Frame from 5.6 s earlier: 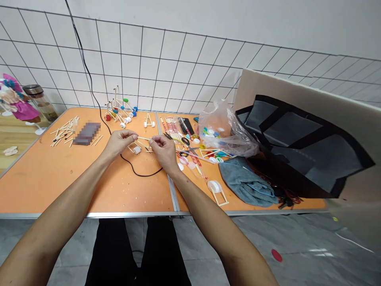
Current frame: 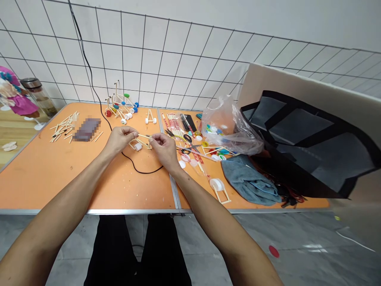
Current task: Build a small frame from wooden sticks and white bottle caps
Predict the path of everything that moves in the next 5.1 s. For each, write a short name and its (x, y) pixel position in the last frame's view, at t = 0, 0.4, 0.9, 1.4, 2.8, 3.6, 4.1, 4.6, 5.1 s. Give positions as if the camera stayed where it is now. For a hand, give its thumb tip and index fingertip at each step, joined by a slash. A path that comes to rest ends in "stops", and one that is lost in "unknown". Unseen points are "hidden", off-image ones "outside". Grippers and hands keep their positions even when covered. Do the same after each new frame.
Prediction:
left hand: (139, 133)/(137, 136) (138, 133)/(137, 135) (139, 133)/(136, 135) (138, 132)/(136, 135) (140, 127)/(136, 131) (160, 146)/(149, 141) (158, 140)/(148, 140) (155, 138)/(146, 139) (155, 140)/(146, 141)
right hand: (149, 138)/(150, 141) (149, 138)/(149, 141) (148, 137)/(149, 140) (148, 137)/(148, 140) (149, 136)/(150, 141) (152, 130)/(154, 135) (150, 129)/(152, 135) (153, 129)/(151, 134) (151, 131)/(151, 131)

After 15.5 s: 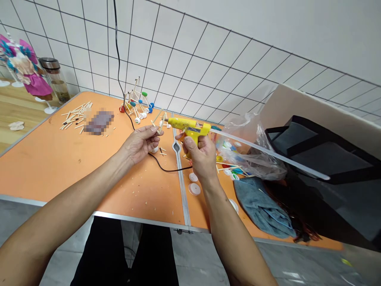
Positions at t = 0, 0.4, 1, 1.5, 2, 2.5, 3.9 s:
yellow hot glue gun: (191, 129) (191, 129) (189, 130) (183, 132) stops
right hand: (184, 134)/(181, 135) (184, 134)/(183, 135) (182, 135)/(179, 137) (176, 138)/(173, 141) stops

